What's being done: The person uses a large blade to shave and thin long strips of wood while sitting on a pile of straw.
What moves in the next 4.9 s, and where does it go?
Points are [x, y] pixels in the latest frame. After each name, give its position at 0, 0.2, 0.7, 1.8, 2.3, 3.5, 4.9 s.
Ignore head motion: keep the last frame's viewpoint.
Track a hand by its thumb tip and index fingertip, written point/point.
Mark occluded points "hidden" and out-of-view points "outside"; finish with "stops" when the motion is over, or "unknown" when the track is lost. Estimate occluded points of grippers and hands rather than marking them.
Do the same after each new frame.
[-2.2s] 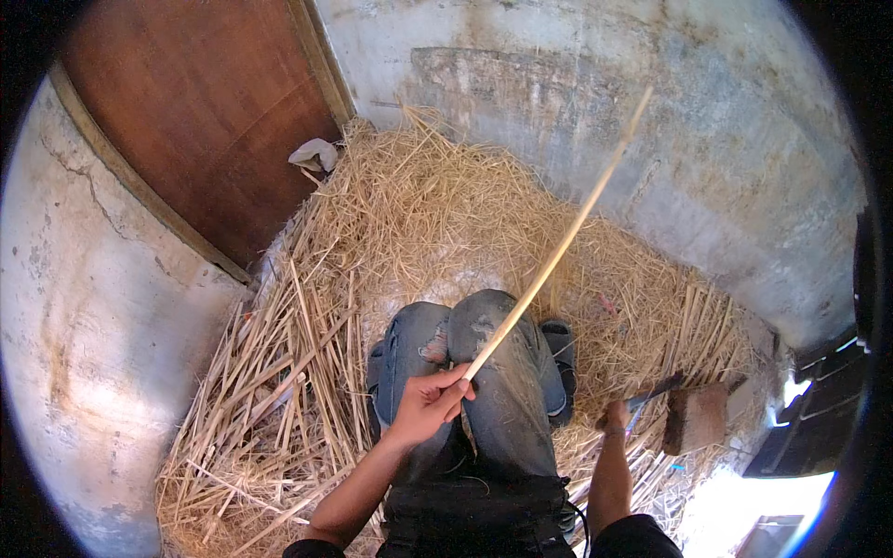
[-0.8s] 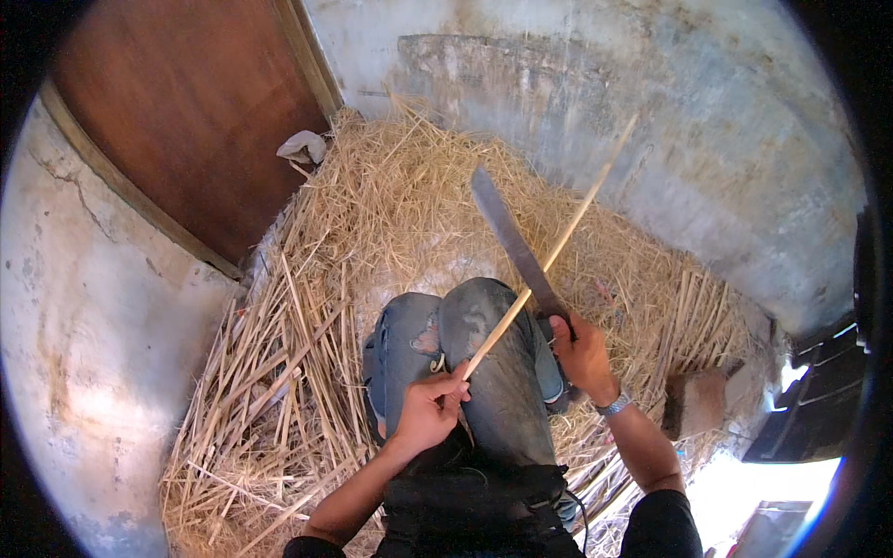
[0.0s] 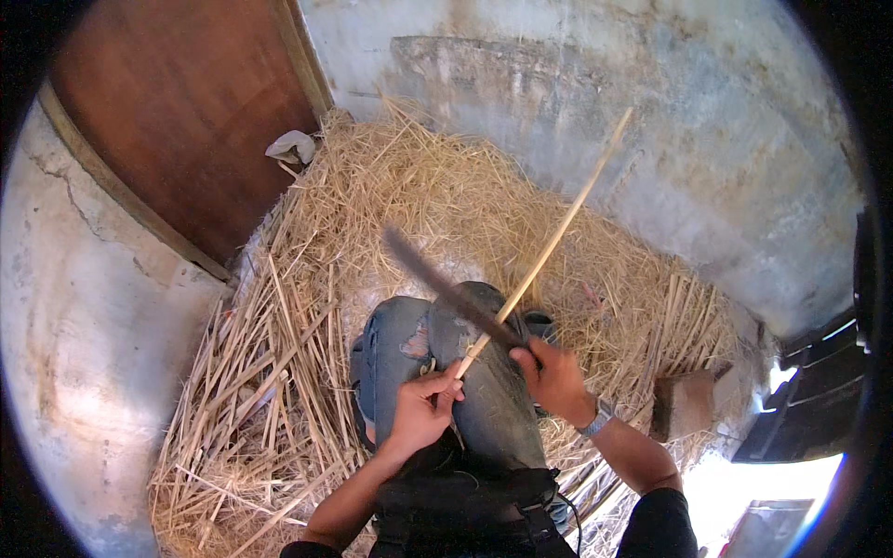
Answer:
long thin bamboo strip: [550, 251] [555, 261] [563, 255] [560, 254] [564, 271] [544, 285] [546, 277]
machete: [469, 308] [509, 277] [567, 253] [518, 277] [496, 295] [550, 260] [535, 270]
left hand: [458, 385]/[465, 365] [460, 385]/[468, 366] [463, 384]/[470, 365] [465, 381]/[469, 362] [462, 387]/[466, 364] [434, 425]/[432, 411] [442, 416]/[445, 402]
right hand: [528, 343]/[540, 351] [541, 328]/[551, 338] [562, 320]/[566, 333] [534, 336]/[546, 348] [532, 341]/[539, 358] [563, 306]/[565, 319] [539, 331]/[548, 346]

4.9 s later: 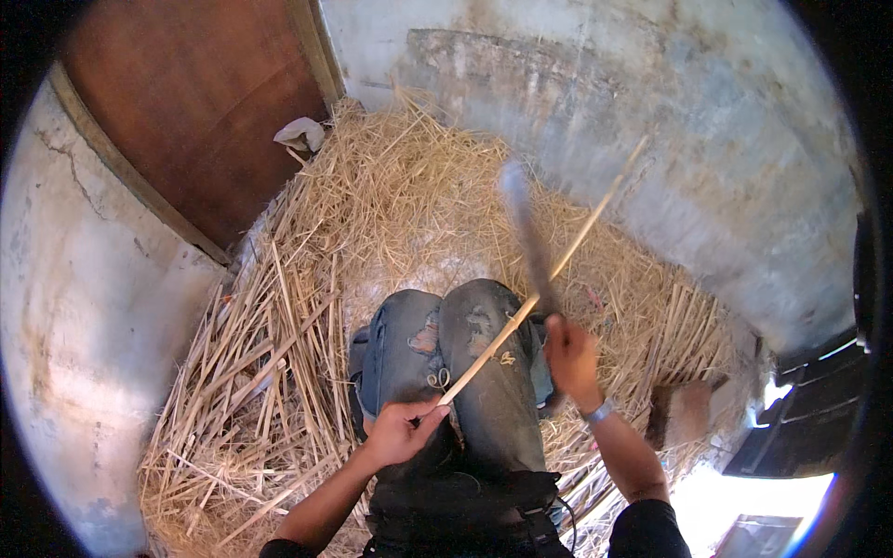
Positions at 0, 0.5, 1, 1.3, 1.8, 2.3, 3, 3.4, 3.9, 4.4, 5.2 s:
long thin bamboo strip: [550, 278] [556, 267] [547, 271] [543, 274] [548, 267] [548, 266] [543, 274] [541, 276] [539, 268] [529, 275] [539, 274]
machete: [539, 271] [550, 252] [531, 249] [514, 252] [519, 259] [512, 257] [488, 290] [476, 308] [455, 330] [501, 273] [551, 243]
left hand: [440, 415]/[443, 401] [440, 413]/[445, 407] [446, 417]/[444, 409] [446, 419]/[445, 405] [443, 418]/[445, 408] [445, 418]/[444, 408] [441, 421]/[446, 404] [441, 417]/[445, 401] [456, 399]/[456, 384] [453, 394]/[461, 384] [451, 404]/[458, 385]
right hand: [541, 332]/[548, 347] [559, 307]/[558, 328] [519, 326]/[533, 330] [512, 327]/[526, 335] [515, 340]/[523, 340] [515, 336]/[522, 332] [545, 328]/[550, 337] [530, 339]/[542, 344] [515, 356]/[530, 362] [534, 326]/[547, 335] [560, 292]/[563, 312]

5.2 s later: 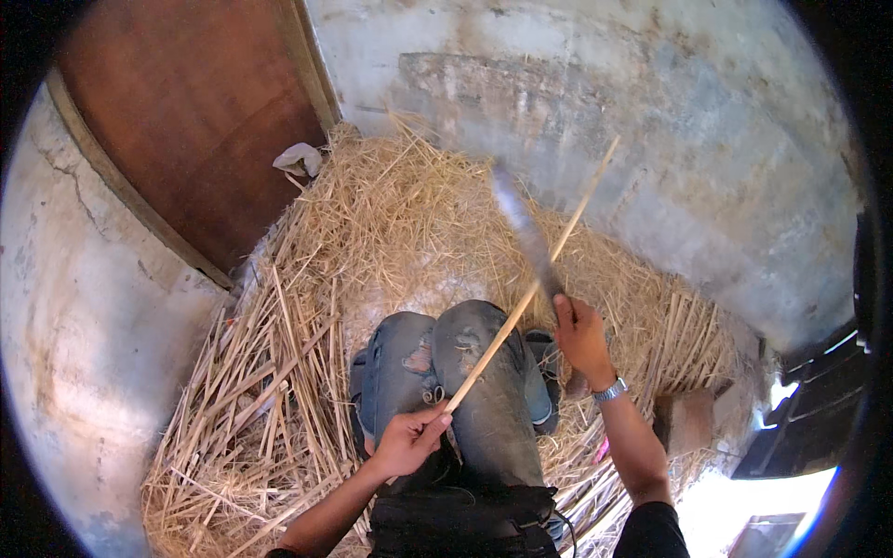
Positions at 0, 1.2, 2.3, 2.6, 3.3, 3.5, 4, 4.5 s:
long thin bamboo strip: [530, 293] [535, 303] [531, 293] [529, 298] [532, 281] [528, 281] [523, 303] [542, 255]
machete: [541, 262] [518, 289] [527, 285] [501, 295] [452, 320] [480, 304] [520, 283] [617, 335]
right hand: [551, 310]/[557, 329] [534, 344]/[542, 358] [537, 340]/[537, 360] [532, 348]/[537, 368] [483, 396]/[505, 388] [500, 381]/[523, 365] [546, 332]/[544, 350] [604, 376]/[603, 377]

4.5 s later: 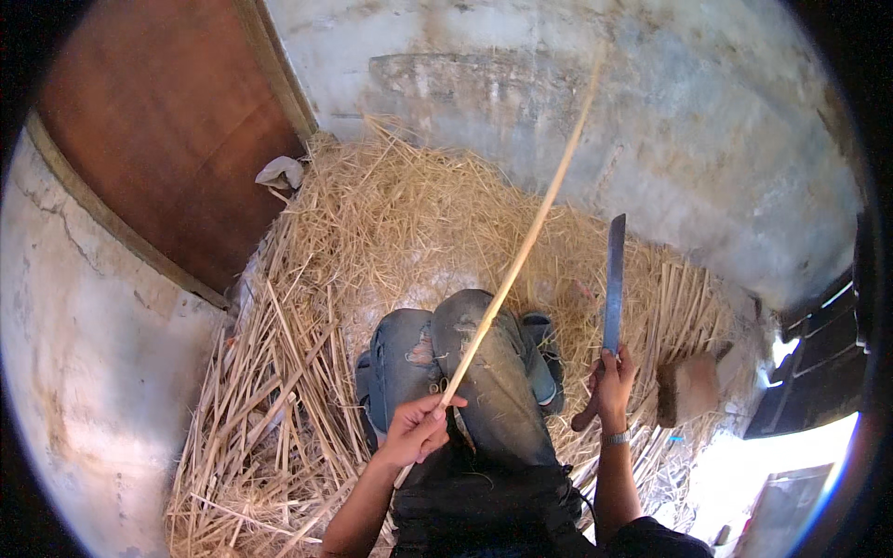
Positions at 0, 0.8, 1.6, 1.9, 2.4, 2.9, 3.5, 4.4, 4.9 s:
long thin bamboo strip: [530, 240] [509, 295] [497, 296] [492, 291] [503, 279] [499, 294] [501, 299] [507, 301] [512, 306]
machete: [613, 310] [553, 274] [464, 309] [460, 310] [444, 375] [522, 236] [443, 354] [506, 268] [580, 223]
left hand: [443, 409]/[462, 400] [449, 413]/[473, 403] [456, 398]/[474, 385] [454, 394]/[471, 379] [454, 394]/[471, 382] [441, 413]/[460, 400] [426, 423]/[447, 412] [398, 469]/[405, 449] [399, 470]/[401, 454]
right hand: [604, 351]/[603, 353] [557, 350]/[561, 320] [509, 339]/[531, 322] [506, 330]/[532, 313] [501, 372]/[527, 353] [534, 296]/[553, 296] [509, 356]/[530, 340] [541, 309]/[560, 314] [601, 262]/[614, 272]

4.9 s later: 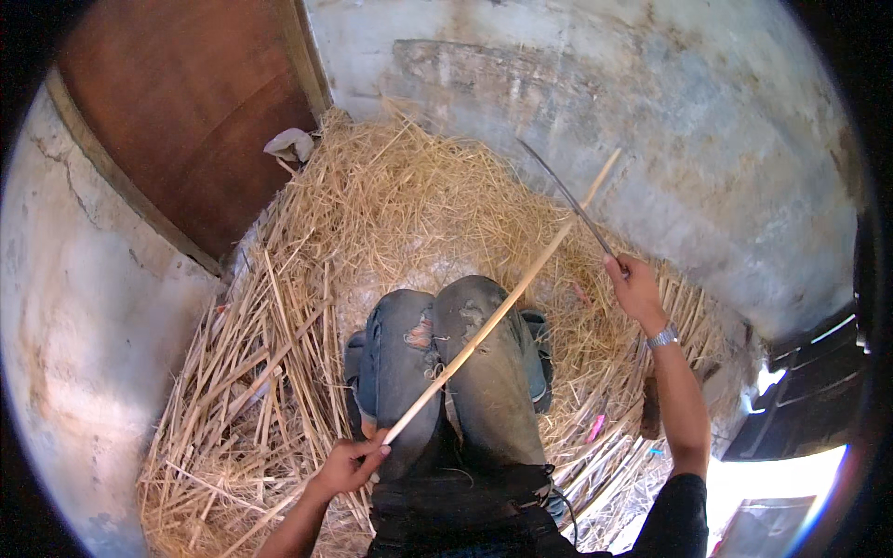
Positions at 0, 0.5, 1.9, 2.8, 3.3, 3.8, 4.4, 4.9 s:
long thin bamboo strip: [512, 297] [512, 295] [506, 281] [512, 282] stops
machete: [587, 223] [522, 244] [454, 316] [527, 245] [511, 254] [499, 264] [516, 248] [497, 266]
left hand: [383, 452]/[387, 437] [381, 449]/[383, 432] [380, 440]/[376, 423] [380, 429]/[378, 415] [382, 423]/[380, 404] [395, 417]/[391, 400] [400, 420]/[395, 406] [401, 422]/[396, 410]
right hand: [605, 263]/[616, 276] [570, 273]/[580, 286] [514, 329]/[531, 330] [554, 285]/[567, 288] [542, 289]/[551, 294] [534, 303]/[542, 315] [535, 302]/[549, 315] [526, 317]/[544, 323]

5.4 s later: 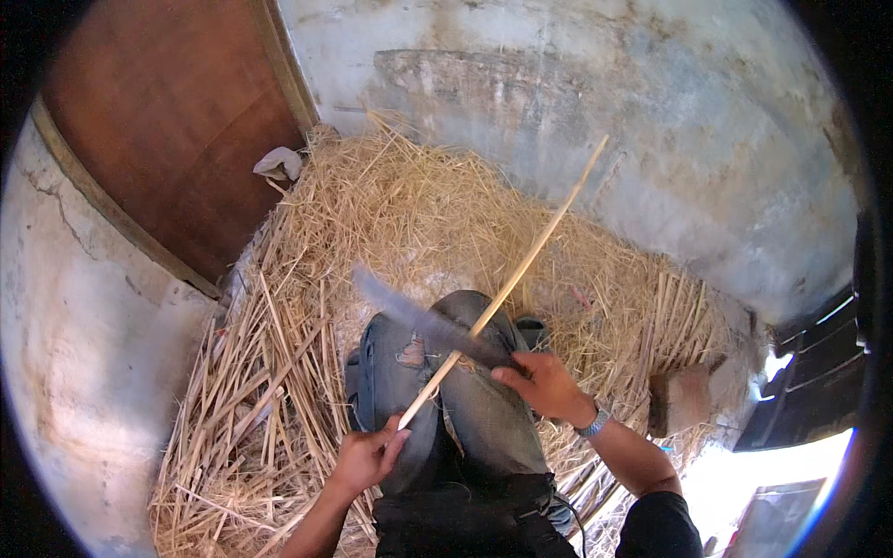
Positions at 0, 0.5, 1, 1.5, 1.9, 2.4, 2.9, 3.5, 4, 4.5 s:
long thin bamboo strip: [511, 285] [512, 287] [520, 288] [516, 294] [516, 289] [520, 289] [521, 291] [484, 269] [533, 267] [525, 265]
machete: [455, 336] [541, 247] [577, 230] [575, 232] [499, 274] [496, 282] [529, 269] [537, 246] [565, 227] [484, 274]
left hand: [403, 437]/[398, 429] [399, 433]/[398, 420] [399, 436]/[396, 423] [401, 437]/[400, 425] [404, 439]/[404, 428] [406, 440]/[405, 426] [410, 440]/[411, 427] [367, 452]/[372, 441] [427, 403]/[421, 389] [422, 406]/[415, 393]
right hand: [498, 375]/[522, 375] [554, 290]/[563, 302] [568, 273]/[576, 289] [575, 278]/[579, 294] [533, 320]/[547, 326] [527, 329]/[542, 336] [540, 325]/[552, 339] [554, 322]/[557, 349] [569, 268]/[577, 285] [524, 312]/[538, 318]

